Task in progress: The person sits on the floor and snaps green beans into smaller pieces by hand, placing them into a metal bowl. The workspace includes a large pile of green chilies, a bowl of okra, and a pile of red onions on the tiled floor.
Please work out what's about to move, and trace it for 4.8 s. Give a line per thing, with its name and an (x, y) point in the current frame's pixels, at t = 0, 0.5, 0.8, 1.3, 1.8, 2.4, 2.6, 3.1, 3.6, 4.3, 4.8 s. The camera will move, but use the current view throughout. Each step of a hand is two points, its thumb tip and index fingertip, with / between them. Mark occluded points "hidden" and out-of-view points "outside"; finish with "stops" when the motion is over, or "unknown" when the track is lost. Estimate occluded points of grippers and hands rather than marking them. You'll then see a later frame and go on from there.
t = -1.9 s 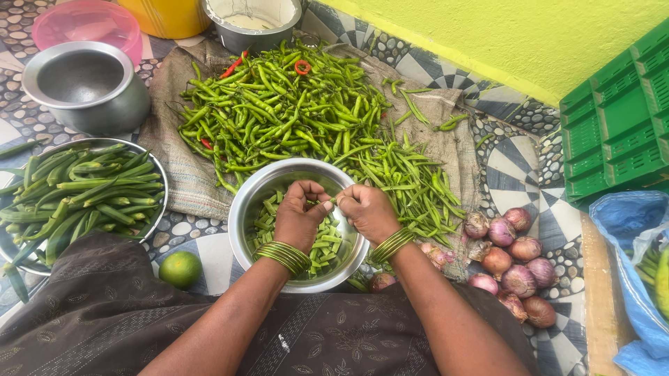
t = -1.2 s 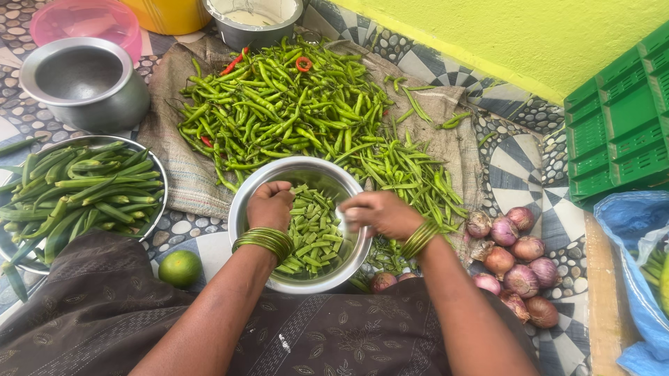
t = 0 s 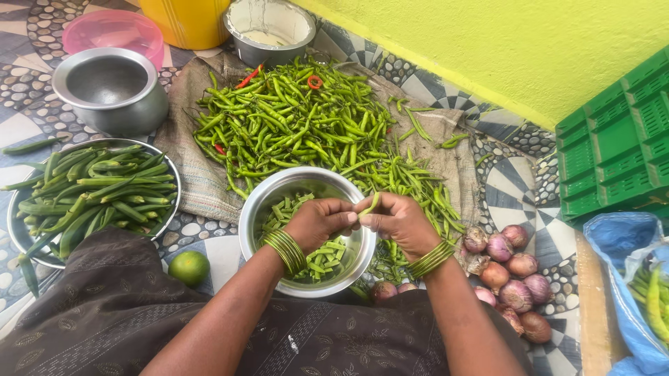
green bean: (370, 206) (346, 222) (347, 221) (307, 210) (322, 204) (352, 223) (353, 220) (314, 191) (342, 207) (346, 199) (337, 206)
left hand: (354, 215)/(360, 216) (345, 228)/(342, 221) (343, 223)/(342, 221) (300, 185)/(302, 187) (307, 187)/(307, 190) (345, 227)/(346, 221) (347, 221)/(349, 215) (312, 178)/(313, 166) (330, 199)/(330, 190) (334, 203)/(332, 205) (329, 210)/(334, 199)
right hand: (363, 219)/(359, 211) (349, 231)/(354, 220) (352, 229)/(358, 225) (343, 220)/(344, 217) (342, 228)/(342, 225) (353, 228)/(355, 235) (356, 224)/(359, 233) (389, 242)/(387, 235) (355, 225)/(350, 205) (359, 198)/(352, 202) (369, 203)/(364, 197)

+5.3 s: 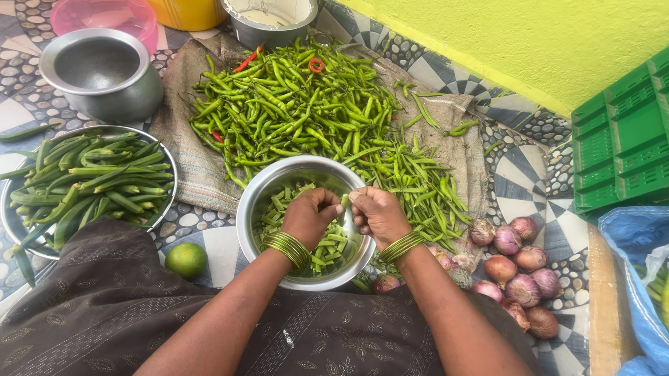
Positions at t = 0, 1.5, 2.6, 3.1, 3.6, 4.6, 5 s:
green bean: (345, 201) (347, 194) (342, 182) hidden hidden hidden hidden
green bean: hidden hidden hidden hidden hidden (431, 177) (380, 204)
left hand: (342, 209)/(336, 205) (342, 198)/(335, 197) (344, 190)/(340, 183) (301, 198)/(302, 191) (299, 195)/(289, 186) (305, 201)/(294, 184) (348, 212)/(349, 179)
right hand: (353, 196)/(352, 200) (387, 177)/(379, 180) (353, 209)/(355, 211) (359, 221)/(353, 216) (416, 172)/(444, 150) (436, 186)/(439, 180) (395, 198)/(393, 194)

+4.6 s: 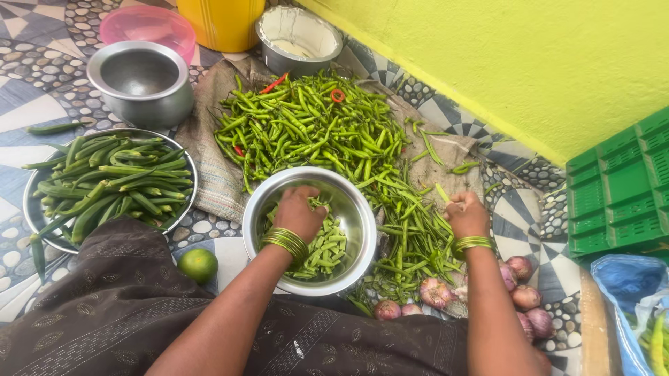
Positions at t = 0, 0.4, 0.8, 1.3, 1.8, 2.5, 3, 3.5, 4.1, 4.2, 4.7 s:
green bean: (443, 194) (396, 217) (372, 220) (348, 184) (353, 214) (339, 187) (360, 207) (312, 181) (321, 209) (326, 207) (342, 188)
left hand: (323, 210)/(313, 192) (367, 223)/(370, 191) (361, 224)/(362, 218) (348, 193)/(350, 188) (347, 214)/(348, 206) (337, 188)/(343, 188) (354, 209)/(357, 206) (307, 172)/(305, 169) (313, 208)/(310, 205) (320, 205)/(317, 202) (337, 193)/(333, 191)
right hand: (448, 203)/(451, 198) (411, 212)/(408, 208) (383, 221)/(386, 217) (398, 223)/(397, 215) (358, 220)/(364, 213) (431, 190)/(425, 190) (366, 211)/(368, 201) (386, 236)/(385, 224) (326, 216)/(332, 213) (329, 209)/(334, 211) (353, 186)/(342, 192)

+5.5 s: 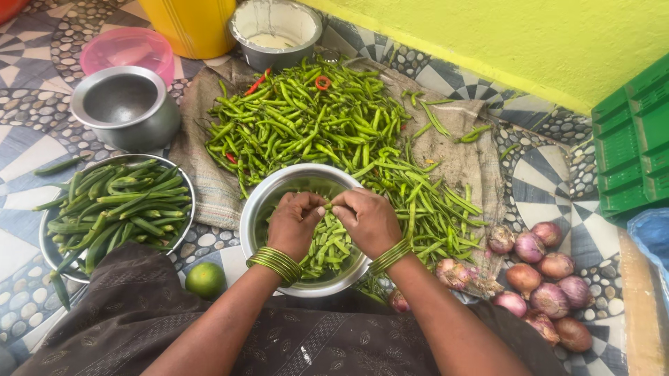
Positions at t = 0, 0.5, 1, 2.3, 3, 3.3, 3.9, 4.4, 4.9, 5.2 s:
green bean: (327, 206) (309, 175) hidden hidden hidden hidden hidden hidden hidden hidden
green bean: hidden hidden hidden (356, 203) (314, 185) (344, 210) (347, 211) (353, 216) (342, 215) (339, 211)
left hand: (323, 210)/(322, 205) (308, 186)/(308, 179) (298, 192)/(280, 195) (345, 218)/(351, 230) (308, 202)/(320, 206) (329, 216)/(328, 213) (337, 215)/(343, 223) (342, 220)/(350, 230) (334, 221)/(332, 219) (332, 217)/(328, 213)
right hand: (335, 208)/(335, 202) (344, 230)/(352, 235) (401, 217)/(407, 212) (368, 182)/(371, 186) (348, 238)/(350, 238) (354, 212)/(349, 193) (356, 199)/(352, 200) (362, 185)/(356, 189) (348, 216)/(347, 207) (348, 212)/(345, 206)

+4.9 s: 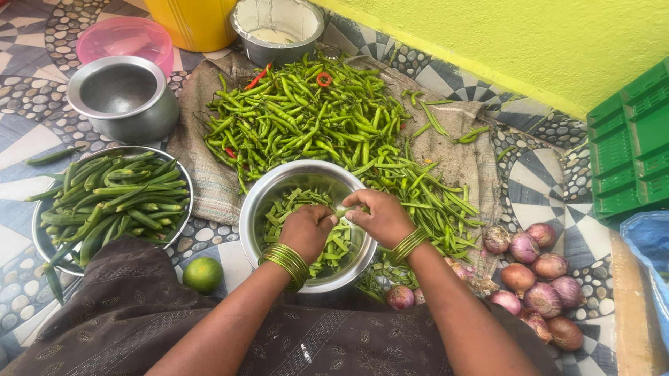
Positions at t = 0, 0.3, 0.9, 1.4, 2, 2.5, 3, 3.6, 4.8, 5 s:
steel bowl of snapped beans: (308, 227) (308, 227) (308, 227) (308, 227) (308, 227) (308, 227) (308, 227) (308, 227) (317, 201) (320, 201)
green bean: (342, 212) (340, 209) (335, 189) (341, 211) (340, 206) (334, 202) (337, 200) (329, 158) (309, 158) (313, 159)
left hand: (334, 218)/(332, 216) (332, 214)/(328, 210) (329, 198)/(332, 193) (332, 215)/(331, 208) (334, 212)/(336, 212) (327, 207)/(327, 205) (330, 206)/(329, 203) (324, 157)/(327, 155) (293, 161)/(297, 153) (310, 178)/(309, 167)
right hand: (348, 214)/(348, 204) (348, 210)/(346, 204) (338, 227)/(338, 226) (345, 220)/(344, 204) (350, 195)/(343, 198) (349, 207)/(347, 202) (353, 201)/(348, 199) (339, 196)/(345, 200) (325, 161)/(323, 146) (320, 172)/(322, 173)

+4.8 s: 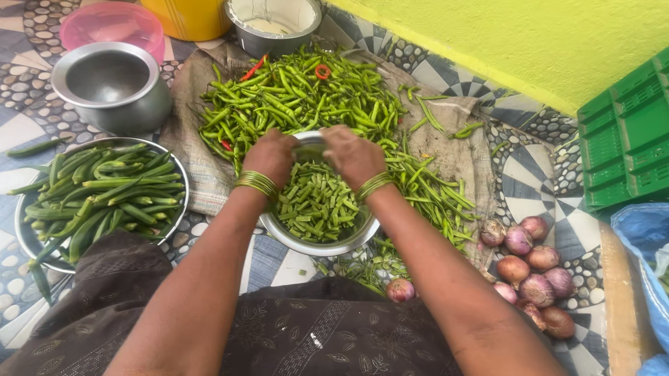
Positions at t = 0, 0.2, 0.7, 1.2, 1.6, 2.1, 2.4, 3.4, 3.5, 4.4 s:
green bean: (310, 149) (315, 150) (327, 159) (327, 172) (331, 178) (328, 173) (329, 182) hidden hidden hidden
left hand: (294, 153)/(298, 144) (312, 169)/(311, 158) (325, 162)/(326, 162) (321, 182)/(318, 170) (322, 182)/(320, 178) (324, 166)/(320, 167) (325, 167)/(319, 168) (322, 178)/(310, 161) (307, 163)/(295, 151) (336, 184)/(335, 176)
right hand: (327, 153)/(326, 137) (323, 163)/(325, 164) (340, 154)/(336, 155) (333, 173)/(335, 169) (336, 183)/(339, 178) (329, 176)/(329, 180) (332, 171)/(332, 181) (414, 190)/(425, 179) (421, 190)/(428, 184) (350, 183)/(348, 172)

